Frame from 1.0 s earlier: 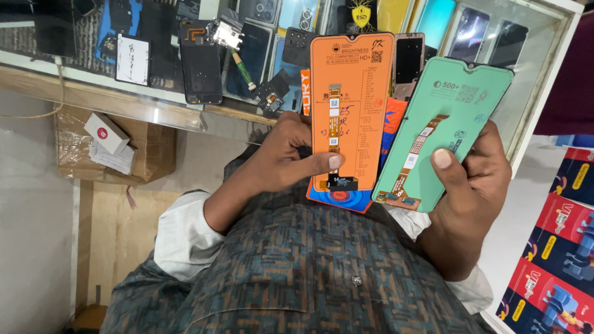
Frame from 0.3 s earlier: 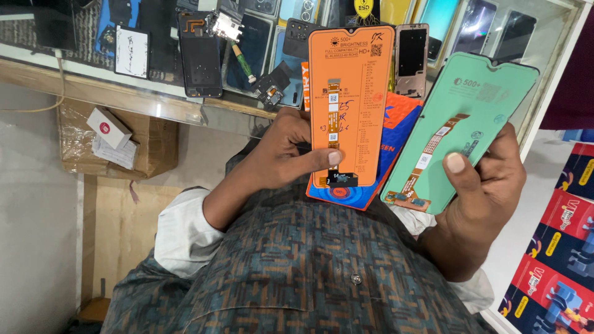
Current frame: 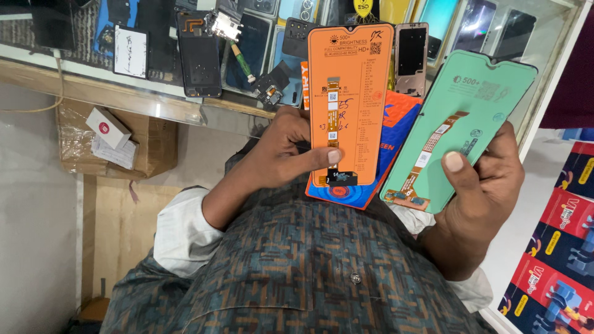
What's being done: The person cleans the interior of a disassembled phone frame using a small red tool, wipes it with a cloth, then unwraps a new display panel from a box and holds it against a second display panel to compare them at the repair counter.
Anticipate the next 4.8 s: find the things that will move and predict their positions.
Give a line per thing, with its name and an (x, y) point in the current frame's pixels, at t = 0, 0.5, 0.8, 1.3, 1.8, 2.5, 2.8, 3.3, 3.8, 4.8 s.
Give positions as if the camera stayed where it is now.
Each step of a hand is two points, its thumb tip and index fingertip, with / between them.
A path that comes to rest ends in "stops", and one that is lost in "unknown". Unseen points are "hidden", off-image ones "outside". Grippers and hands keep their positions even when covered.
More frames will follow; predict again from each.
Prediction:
orange-backed display panel: (348, 105) (350, 103) (349, 103) (349, 103) (341, 104) (335, 107) (324, 105) (323, 105) (330, 103) (331, 108)
green-backed display panel: (455, 133) (458, 132) (456, 132) (456, 134) (457, 134) (419, 129) (413, 112) (412, 105) (416, 104) (418, 107)
blue and orange packaging sleeve: (371, 154) (373, 153) (373, 151) (375, 152) (370, 152) (353, 165) (354, 161) (353, 157) (359, 156) (360, 160)
left hand: (336, 153)/(334, 160) (339, 152)/(336, 160) (337, 151)/(339, 157) (338, 152)/(338, 159) (336, 154)/(341, 154) (331, 155)/(335, 154) (322, 155)/(326, 154) (320, 152)/(324, 154) (326, 152)/(330, 151) (328, 156)/(330, 156)
right hand: (453, 154)/(465, 125) (455, 152)/(468, 123) (454, 152)/(467, 122) (452, 153)/(466, 127) (456, 156)/(468, 122) (427, 167)/(415, 104) (414, 146)/(398, 84) (410, 139)/(397, 75) (417, 140)/(405, 78) (416, 145)/(405, 90)

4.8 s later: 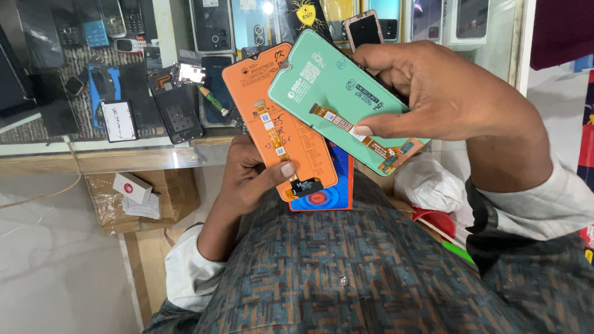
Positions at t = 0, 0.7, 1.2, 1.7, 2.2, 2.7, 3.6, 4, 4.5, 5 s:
orange-backed display panel: (282, 123) (278, 132) (274, 138) (273, 139) (242, 119) (281, 119) (285, 116) (278, 128) (296, 134) (308, 139)
green-backed display panel: (348, 102) (342, 113) (337, 115) (346, 112) (456, 82) (452, 96) (406, 126) stops
blue and orange packaging sleeve: (324, 163) (320, 169) (316, 172) (318, 171) (296, 125) (325, 149) (330, 152) (321, 161) (331, 170) (323, 168)
left hand: (291, 168)/(297, 166) (287, 176)/(293, 175) (286, 183)/(293, 178) (289, 183)/(295, 178) (277, 157)/(285, 151) (297, 167)/(311, 164) (304, 167)/(317, 166) (294, 175)/(308, 168) (305, 186)/(316, 176) (311, 193)/(315, 186)
right hand: (360, 138)/(339, 88) (355, 146)/(338, 102) (355, 151)/(339, 106) (370, 146)/(354, 95) (450, 81)/(462, 60) (450, 95)/(476, 84) (433, 253)/(430, 272) (411, 282)/(402, 277) (361, 227)/(369, 177) (318, 170)/(321, 128)

